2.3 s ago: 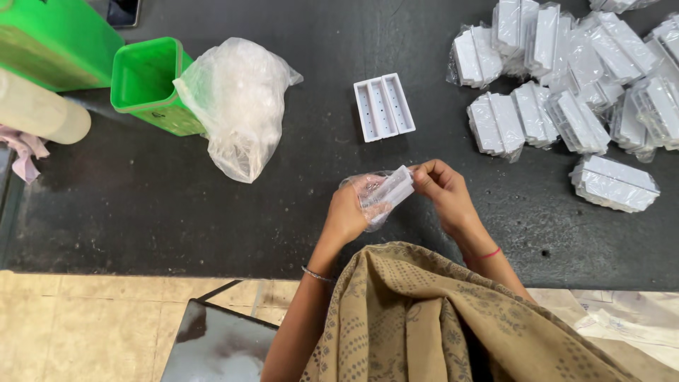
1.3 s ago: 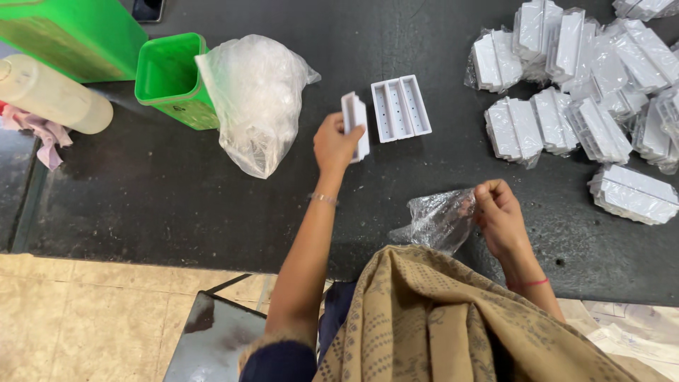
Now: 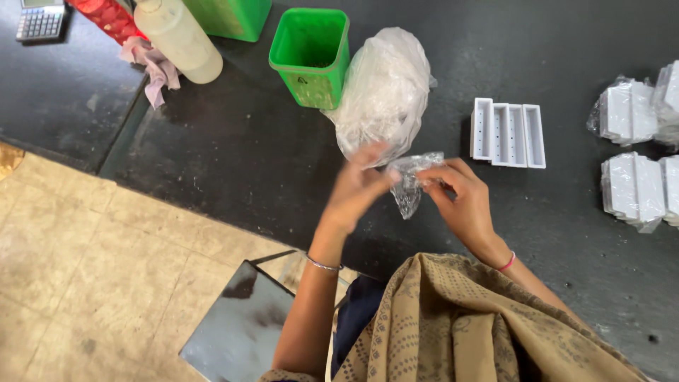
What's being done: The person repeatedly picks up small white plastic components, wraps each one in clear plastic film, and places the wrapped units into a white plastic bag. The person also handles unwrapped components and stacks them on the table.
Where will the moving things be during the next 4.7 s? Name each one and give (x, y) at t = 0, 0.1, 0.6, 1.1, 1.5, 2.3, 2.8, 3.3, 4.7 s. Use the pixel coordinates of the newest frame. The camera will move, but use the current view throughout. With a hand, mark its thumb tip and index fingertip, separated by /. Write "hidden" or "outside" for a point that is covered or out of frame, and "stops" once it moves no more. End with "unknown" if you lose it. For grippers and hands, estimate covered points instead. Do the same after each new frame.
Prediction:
white rectangular plastic component: (482, 128) (482, 128) (482, 128) (482, 128) (482, 128) (482, 128) (518, 124) (533, 130) (542, 204)
white rectangular plastic component: (500, 134) (500, 134) (500, 134) (500, 134) (500, 134) (500, 134) (500, 134) (531, 137) (526, 196)
white rectangular plastic component: (535, 136) (535, 136) (535, 136) (535, 136) (535, 136) (535, 136) (535, 136) (564, 135) (589, 202)
clear plastic wrapper: (412, 180) (387, 170) hidden hidden hidden hidden hidden hidden hidden
translucent white plastic bag: (383, 95) (383, 95) (347, 89) (351, 94) (348, 89) (383, 88) stops
left hand: (392, 176)/(381, 148) (348, 144)/(316, 119) (303, 125)/(300, 125) (319, 136)/(315, 130) (358, 152)/(331, 141) (607, 172)/(584, 131) (610, 143)/(606, 119) (632, 150)/(636, 130) (628, 201)/(641, 183)
right hand: (422, 183)/(419, 170) (403, 174)/(398, 161) (324, 105)/(325, 92) (330, 113)/(338, 106) (353, 111)/(352, 95) (626, 266)/(618, 255) outside outside outside/(676, 200)

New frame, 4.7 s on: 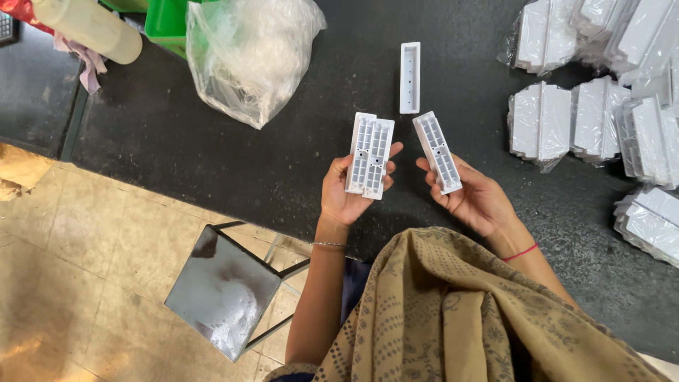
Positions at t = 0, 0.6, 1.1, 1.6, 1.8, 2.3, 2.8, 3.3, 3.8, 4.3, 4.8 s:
white rectangular plastic component: (379, 159) (382, 162) (383, 160) (380, 165) (382, 167) (352, 154) (350, 158) (338, 162) (329, 167) (316, 161) (312, 163)
white rectangular plastic component: (361, 153) (363, 165) (362, 165) (364, 167) (367, 169) (368, 159) (366, 165) (357, 169) stops
white rectangular plastic component: (437, 153) (433, 167) (433, 169) (432, 171) (434, 172) (420, 162) (397, 164) (384, 170) stops
left hand: (348, 154)/(380, 134) (350, 169)/(384, 150) (350, 168)/(381, 149) (356, 171)/(387, 152) (358, 171)/(388, 153) (375, 178)/(353, 149) (354, 169)/(341, 154) (313, 172)/(314, 152) (292, 178)/(312, 158) (285, 176)/(300, 160) (298, 180)/(289, 161)
right hand: (456, 162)/(432, 147) (453, 184)/(430, 167) (453, 186)/(428, 172) (454, 186)/(430, 172) (455, 186)/(432, 171) (415, 192)/(424, 167) (384, 195)/(391, 171) (406, 193)/(405, 177) (407, 206)/(405, 193) (402, 213)/(398, 201) (398, 216)/(395, 206)

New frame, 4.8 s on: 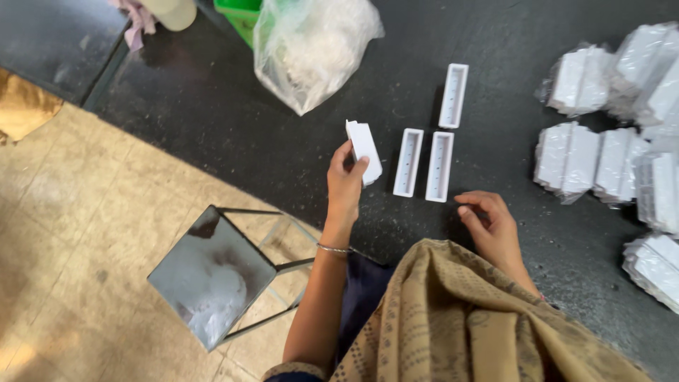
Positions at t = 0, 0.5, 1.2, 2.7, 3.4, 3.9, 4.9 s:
white rectangular plastic component: (363, 152) (391, 158) (394, 155) (393, 165) stops
white rectangular plastic component: (454, 95) (454, 95) (459, 93) (497, 222) (482, 172) (492, 174) (488, 175)
white rectangular plastic component: (439, 167) (439, 167) (439, 167) (439, 167) (439, 167) (427, 178) (427, 190)
left hand: (365, 160)/(356, 141) (397, 178)/(396, 157) (384, 177)/(380, 160) (379, 191)/(377, 175) (461, 196)/(448, 158) (425, 173)/(441, 170) (420, 186)/(444, 183)
right hand: (462, 209)/(460, 199) (473, 166)/(471, 157) (455, 95)/(471, 79) (521, 218)/(487, 210) (467, 176)/(500, 142) (513, 192)/(525, 172) (483, 213)/(482, 201)

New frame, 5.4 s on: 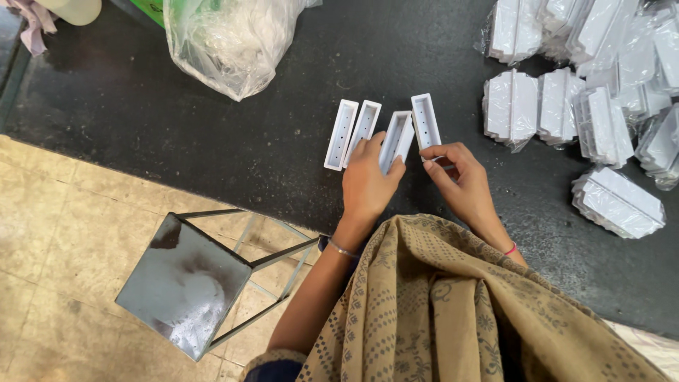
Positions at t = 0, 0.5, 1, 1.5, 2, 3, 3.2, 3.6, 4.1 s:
white rectangular plastic component: (341, 135) (341, 135) (339, 127) (338, 135) (329, 67) outside outside outside outside
white rectangular plastic component: (362, 134) (359, 132) (358, 131) (352, 134) (339, 65) outside outside outside outside
white rectangular plastic component: (426, 126) (424, 130) (417, 133) (386, 144) (369, 72) outside outside outside outside
white rectangular plastic component: (395, 142) (382, 135) (376, 137) (368, 140) (353, 69) outside outside outside outside
film-wrapped pack of white components: (596, 30) (596, 30) (596, 30) (596, 30) (596, 30) (596, 30) (596, 30) (552, 38) (571, 48)
left hand: (399, 162)/(382, 134) (391, 154)/(382, 139) (371, 146)/(349, 127) (345, 167)/(326, 124) (324, 91)/(314, 34) outside outside (308, 14)/outside (279, 75)/(278, 51)
right hand: (429, 165)/(426, 155) (432, 157)/(430, 147) (419, 147)/(427, 125) (377, 163)/(387, 132) (346, 91)/(372, 55) outside outside outside outside

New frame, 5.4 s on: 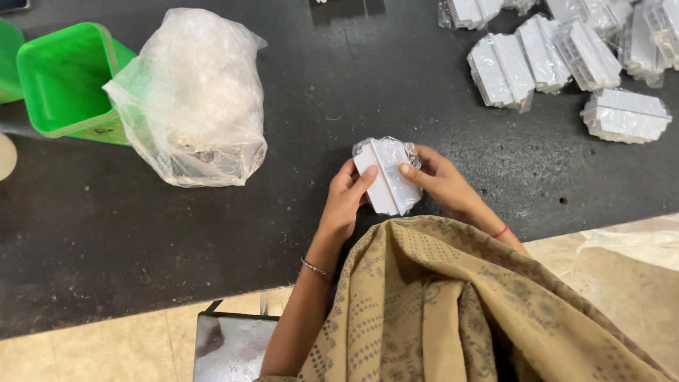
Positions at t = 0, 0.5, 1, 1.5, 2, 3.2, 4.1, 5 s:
film-wrapped pack of white components: (387, 175) (390, 160) (386, 152) (383, 146) (406, 146) (384, 170) stops
left hand: (371, 168)/(376, 158) (373, 149)/(378, 145) (383, 146)/(376, 137) (358, 139)/(370, 132) (375, 144)/(385, 146) (391, 162)/(378, 146) (393, 161)/(390, 150) (392, 162)/(388, 156)
right hand: (402, 167)/(396, 150) (408, 153)/(403, 143) (427, 127)/(422, 138) (430, 124)/(423, 123) (432, 164)/(433, 138) (407, 155)/(409, 148) (401, 156)/(401, 152) (405, 156)/(401, 151)

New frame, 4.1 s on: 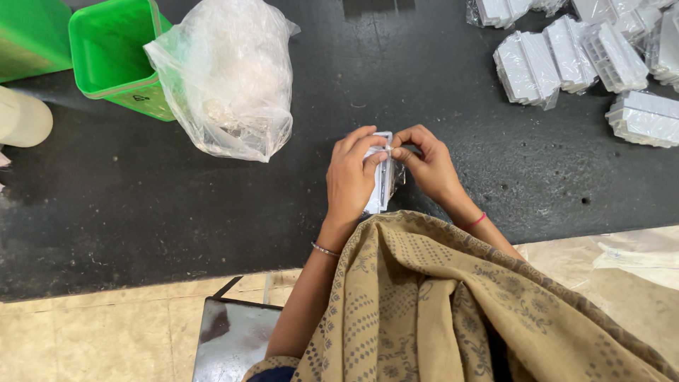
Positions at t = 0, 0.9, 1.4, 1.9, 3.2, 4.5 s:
left hand: (384, 153)/(381, 143) (382, 154)/(379, 148) (385, 153)/(380, 151) (377, 151)/(374, 152) (376, 158)/(371, 153) (368, 129)/(364, 128)
right hand: (393, 151)/(393, 147) (396, 150)/(393, 145) (402, 151)/(401, 149) (401, 156)/(399, 153) (406, 160)/(407, 150) (379, 154)/(387, 160)

